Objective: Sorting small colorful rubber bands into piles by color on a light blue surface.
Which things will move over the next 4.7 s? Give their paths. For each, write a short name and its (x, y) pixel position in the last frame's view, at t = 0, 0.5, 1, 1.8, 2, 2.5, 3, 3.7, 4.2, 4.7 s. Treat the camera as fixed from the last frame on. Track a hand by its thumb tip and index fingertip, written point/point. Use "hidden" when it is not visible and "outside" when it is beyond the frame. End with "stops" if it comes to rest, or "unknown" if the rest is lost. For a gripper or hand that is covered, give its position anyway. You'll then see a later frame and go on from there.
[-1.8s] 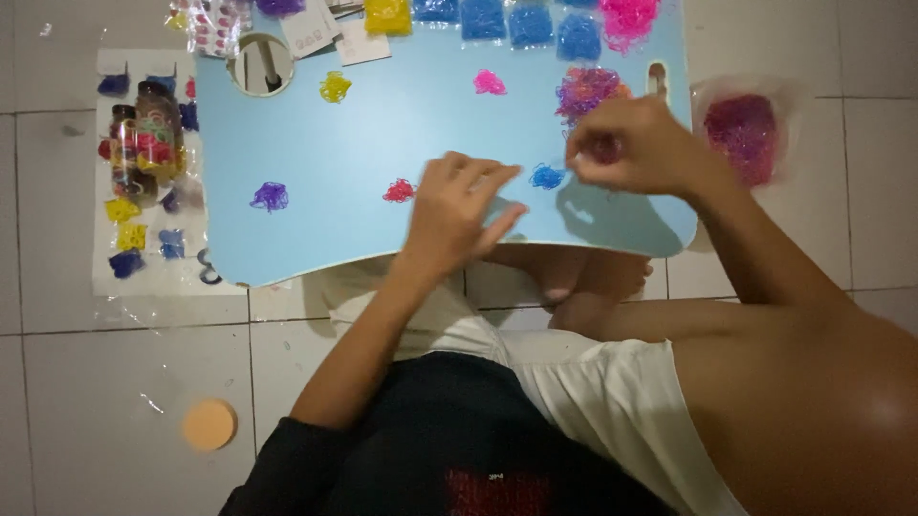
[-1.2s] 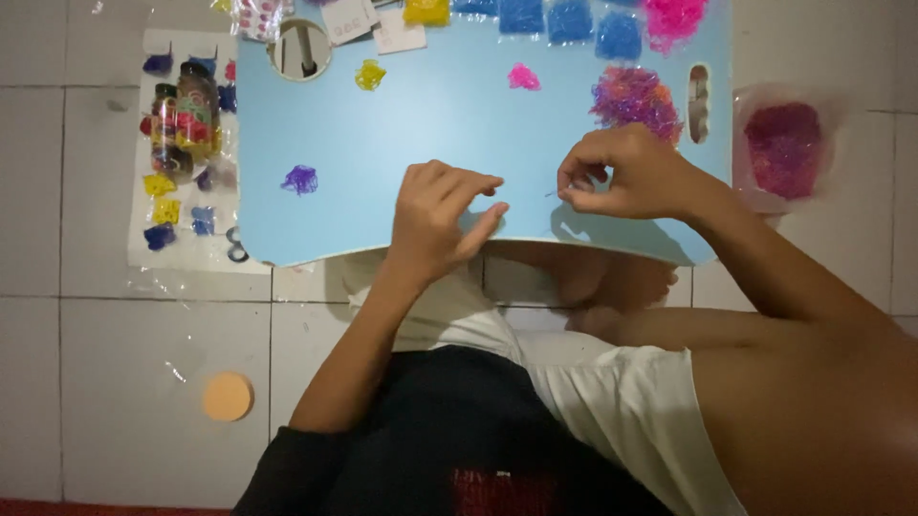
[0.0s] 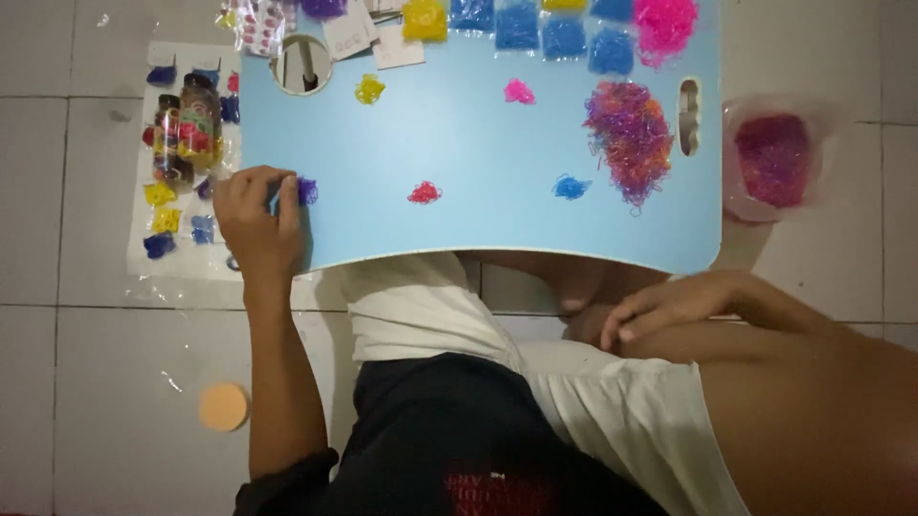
small yellow rubber band: hidden hidden hidden hidden hidden (665, 160) (670, 157) (676, 140) (534, 127) (489, 74)
left hand: (292, 182)/(290, 180) (289, 166)/(288, 170) (300, 173)/(288, 170) (310, 182)/(293, 162) (306, 184)/(287, 160) (454, 95)/(454, 56) (490, 84)/(496, 59) (499, 100)/(508, 83) (528, 123)/(523, 123) (473, 70)/(485, 67)
right hand: (670, 370)/(620, 353) (573, 328)/(567, 324) (570, 317)/(601, 343) (706, 192)/(707, 169) (681, 160)/(680, 149) (667, 168)/(673, 156) (678, 163)/(679, 159) (680, 147)/(686, 140) (545, 127)/(545, 119) (558, 126)/(554, 107)

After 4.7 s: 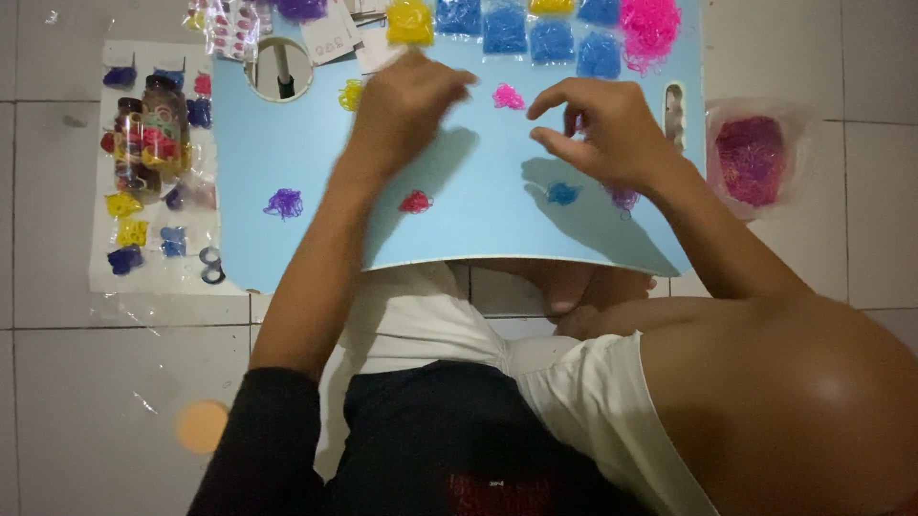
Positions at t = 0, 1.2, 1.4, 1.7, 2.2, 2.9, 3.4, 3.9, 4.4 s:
left hand: (455, 82)/(468, 79) (379, 98)/(364, 83) (370, 94)/(362, 86) (416, 96)/(403, 92) (450, 125)/(449, 112) stops
right hand: (541, 136)/(537, 118) (591, 147)/(587, 128) (621, 130)/(615, 107) (675, 119)/(676, 100) (671, 149)/(673, 130) (643, 146)/(633, 133) (655, 185)/(647, 171) (678, 190)/(671, 172) (684, 171)/(678, 148)

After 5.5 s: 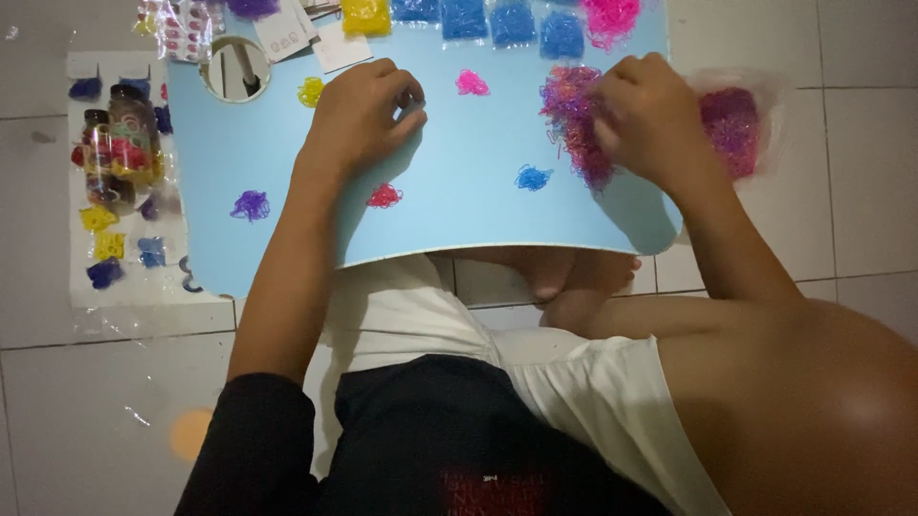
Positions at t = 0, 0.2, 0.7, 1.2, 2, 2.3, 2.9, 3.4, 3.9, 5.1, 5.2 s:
right hand: (601, 110)/(591, 92) (563, 134)/(552, 117) (602, 90)/(591, 70) (583, 83)/(579, 72) (580, 87)/(586, 67) (585, 78)/(586, 70) (584, 72)/(587, 66) (572, 79)/(574, 70) (562, 84)/(558, 74) (562, 71)/(560, 65) (552, 72)/(554, 63)

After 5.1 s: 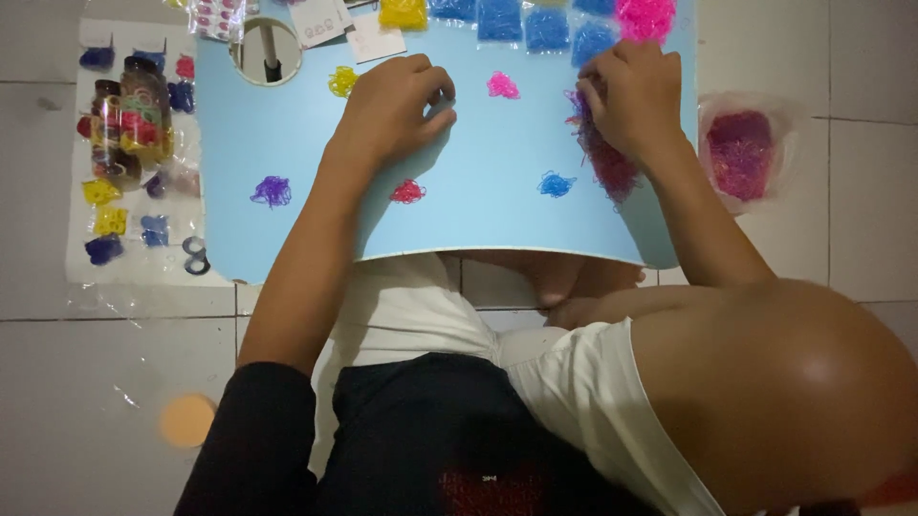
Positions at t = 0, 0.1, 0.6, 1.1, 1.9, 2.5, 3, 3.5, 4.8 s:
small pink rubber band: hidden hidden (572, 78) (547, 85) (495, 81) hidden hidden hidden hidden
right hand: (589, 82)/(588, 75) (579, 81)/(582, 73) (579, 80)/(580, 79) (551, 91)/(553, 83) (508, 92)/(491, 74) (500, 94)/(485, 82) (505, 93)/(482, 79) (501, 102)/(483, 84) (629, 108)/(616, 97)

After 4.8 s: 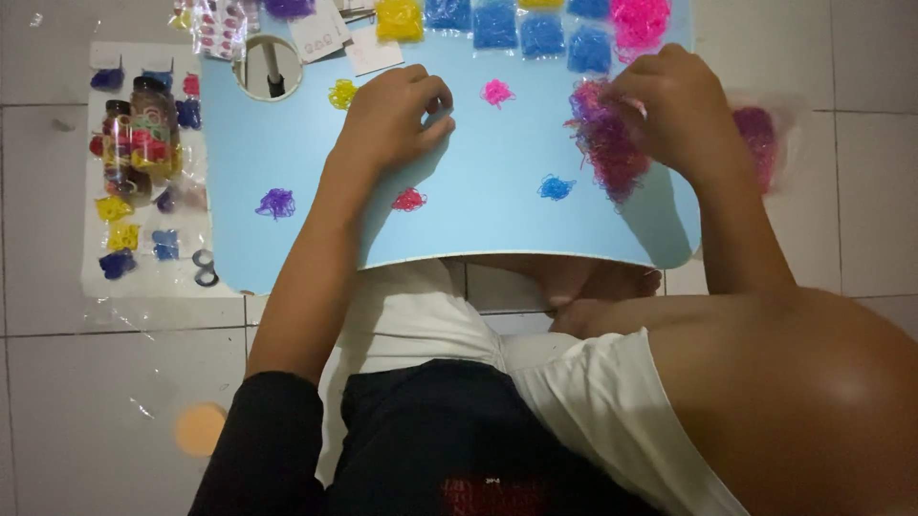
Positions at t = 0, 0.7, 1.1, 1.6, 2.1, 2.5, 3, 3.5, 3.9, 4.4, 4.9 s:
right hand: (622, 107)/(608, 96) (661, 170)/(647, 155) (636, 211)/(621, 195) (619, 204)/(605, 192) (622, 192)/(612, 175) (622, 183)/(613, 167) (618, 176)/(613, 165) (623, 172)/(625, 159) (614, 165)/(618, 158) (625, 154)/(626, 148) (620, 147)/(622, 140)

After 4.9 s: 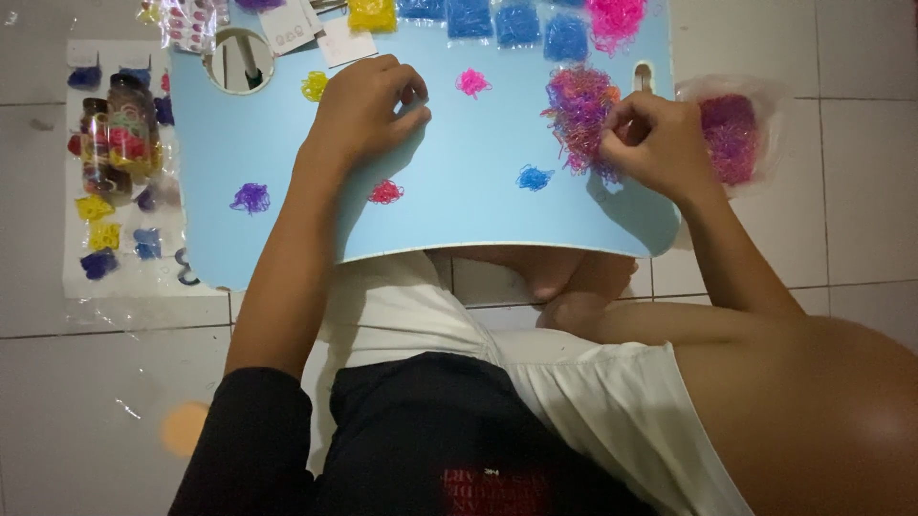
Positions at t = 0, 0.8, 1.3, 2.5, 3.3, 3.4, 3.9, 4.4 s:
small blue rubber band: hidden hidden hidden hidden (595, 128) (587, 135) (531, 167) hidden
right hand: (606, 137)/(607, 129) (607, 129)/(606, 107) (608, 124)/(607, 115) (613, 121)/(618, 113) (600, 128)/(602, 122) (594, 139)/(599, 130) (552, 166)/(540, 159) (524, 190)/(516, 181)

